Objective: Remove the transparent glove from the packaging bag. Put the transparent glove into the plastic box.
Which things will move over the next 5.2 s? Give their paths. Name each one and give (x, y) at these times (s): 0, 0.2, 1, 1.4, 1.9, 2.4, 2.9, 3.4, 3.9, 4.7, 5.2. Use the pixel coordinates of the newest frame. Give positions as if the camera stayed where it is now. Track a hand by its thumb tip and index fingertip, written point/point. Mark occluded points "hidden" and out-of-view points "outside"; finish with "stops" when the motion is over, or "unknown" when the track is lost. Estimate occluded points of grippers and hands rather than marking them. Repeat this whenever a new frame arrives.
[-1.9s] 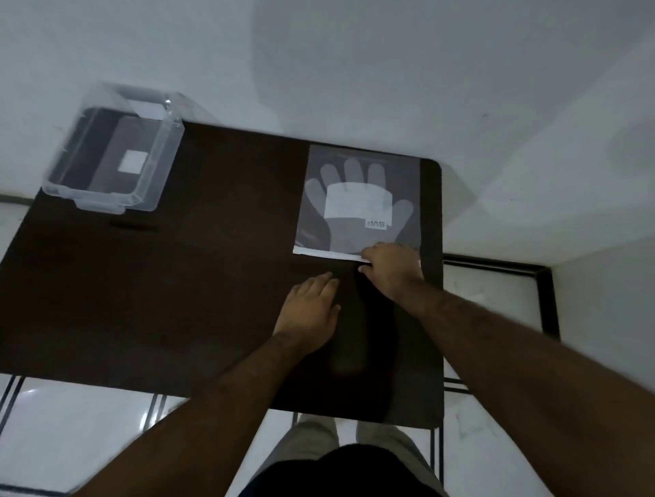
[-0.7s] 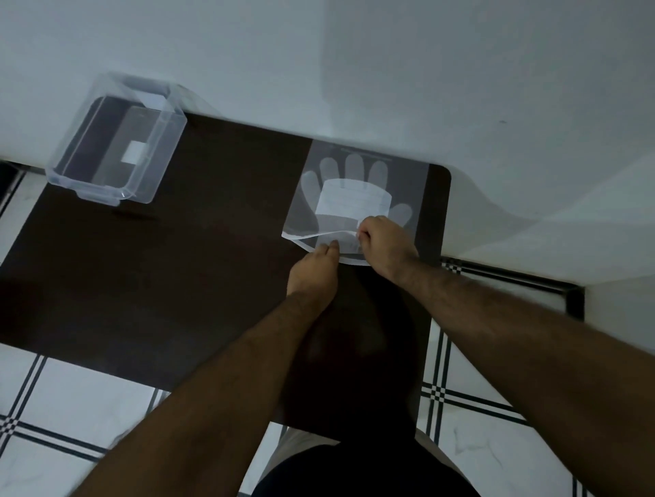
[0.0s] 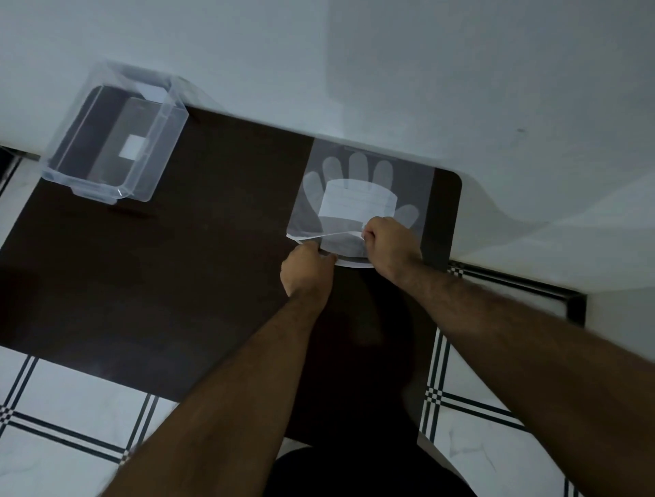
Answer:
transparent plastic glove: (353, 210) (353, 210) (344, 217) (329, 264) (300, 326) (273, 352) (260, 375) (260, 375) (265, 380) (257, 412) (244, 417)
left hand: (331, 250)/(321, 247) (327, 246)/(329, 262) (318, 255)/(323, 261) (294, 309)/(299, 314) (260, 367)/(264, 379) (238, 375)/(240, 387) (268, 361)/(267, 318) (263, 338)/(258, 297) (245, 368)/(243, 331) (216, 410)/(221, 415) (234, 401)/(236, 405)
right hand: (366, 231)/(368, 237) (366, 232)/(369, 238) (336, 242)/(355, 210) (339, 242)/(352, 212) (339, 256)/(348, 222) (287, 354)/(290, 310) (286, 377)/(289, 328) (286, 389)/(292, 339) (270, 412)/(276, 368) (247, 422)/(256, 408) (253, 410)/(255, 415)

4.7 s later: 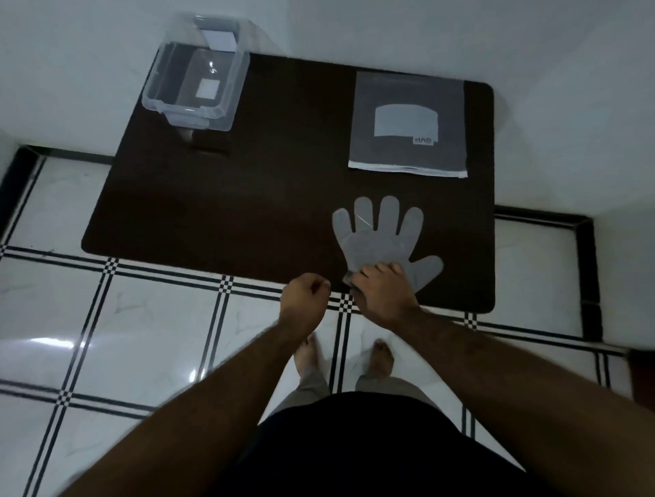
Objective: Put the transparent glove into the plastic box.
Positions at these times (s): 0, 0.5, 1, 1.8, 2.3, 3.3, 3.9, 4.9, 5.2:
transparent plastic glove: (380, 248) (374, 246) (376, 249) (378, 252) (377, 251) (391, 249) (427, 240) (454, 162) (442, 102)
left hand: (325, 282)/(328, 288) (341, 269)/(341, 277) (351, 275)/(352, 273) (352, 282)/(352, 277) (344, 289)/(342, 277) (376, 287)/(384, 262) (371, 287)/(386, 258) (429, 131)/(442, 78) (396, 64)/(410, 51)
right hand: (353, 288)/(356, 281) (358, 277)/(361, 279) (354, 279)/(360, 277) (362, 281)/(365, 279) (385, 269)/(387, 265) (413, 257)/(415, 249) (447, 228)/(449, 222) (466, 109)/(481, 75) (447, 102)/(463, 57)

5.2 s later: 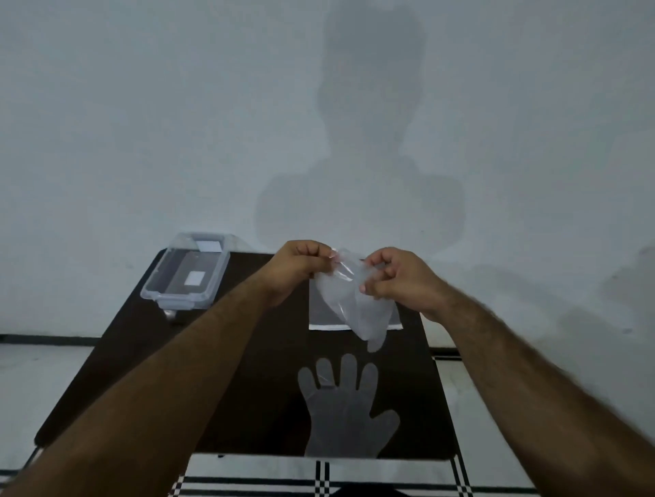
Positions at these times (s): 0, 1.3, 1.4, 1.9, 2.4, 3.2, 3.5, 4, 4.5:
transparent plastic glove: (355, 294) (188, 260) (181, 258) (169, 219) (167, 218) (194, 260) (195, 266) stops
left hand: (330, 271)/(336, 264) (155, 236)/(152, 237) (149, 235)/(148, 236) (146, 203)/(145, 201) (134, 230)/(137, 230) (169, 271)/(173, 272) (170, 280)/(174, 280) (165, 287)/(170, 291) (172, 289)/(170, 290)
right hand: (361, 290)/(365, 267) (208, 233)/(208, 228) (200, 231)/(200, 227) (193, 206)/(188, 205) (178, 233)/(177, 231) (196, 277)/(200, 278) (201, 286)/(201, 282) (197, 282)/(190, 289) (194, 290)/(197, 278)

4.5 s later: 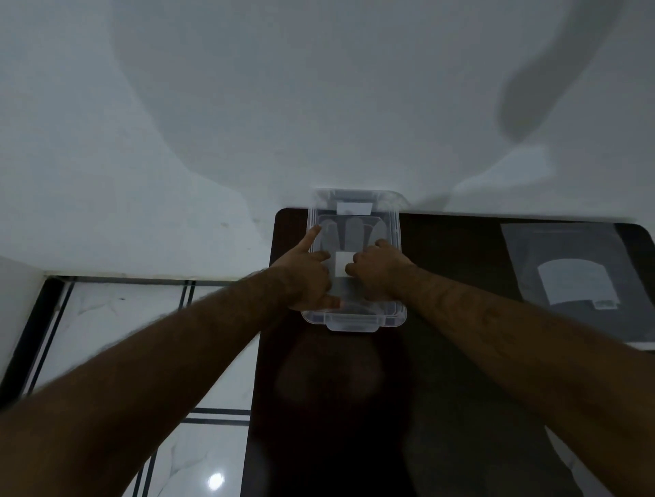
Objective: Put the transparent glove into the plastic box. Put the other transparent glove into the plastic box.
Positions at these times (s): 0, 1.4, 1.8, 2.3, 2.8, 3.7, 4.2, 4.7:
transparent plastic glove: (580, 473) (580, 473) (580, 473) (580, 473) (580, 473) (624, 478) (546, 463) (391, 343)
left hand: (339, 302)/(320, 289) (343, 305)/(324, 295) (353, 299)/(336, 299) (442, 438)/(432, 425) outside outside outside/(578, 474) (361, 338)/(361, 329)
right hand: (361, 295)/(353, 269) (360, 270)/(360, 247) (367, 265)/(366, 249) (490, 447)/(473, 411) outside outside outside/(638, 485) (445, 311)/(444, 313)

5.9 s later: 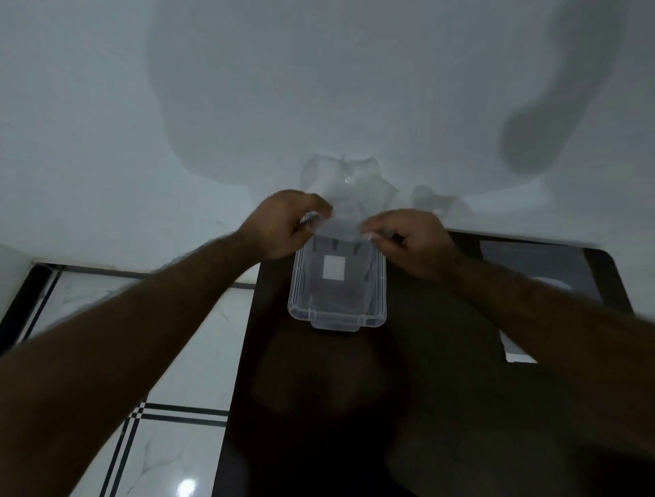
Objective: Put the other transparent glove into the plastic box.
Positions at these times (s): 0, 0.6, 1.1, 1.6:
transparent plastic glove: (346, 195) (342, 253) (340, 265) (338, 265)
left hand: (315, 221)/(321, 211) (318, 267)/(322, 268) (312, 278)/(320, 278) (310, 285)/(322, 286)
right hand: (372, 235)/(365, 226) (360, 285)/(355, 280) (357, 305)/(346, 294) (356, 305)/(341, 300)

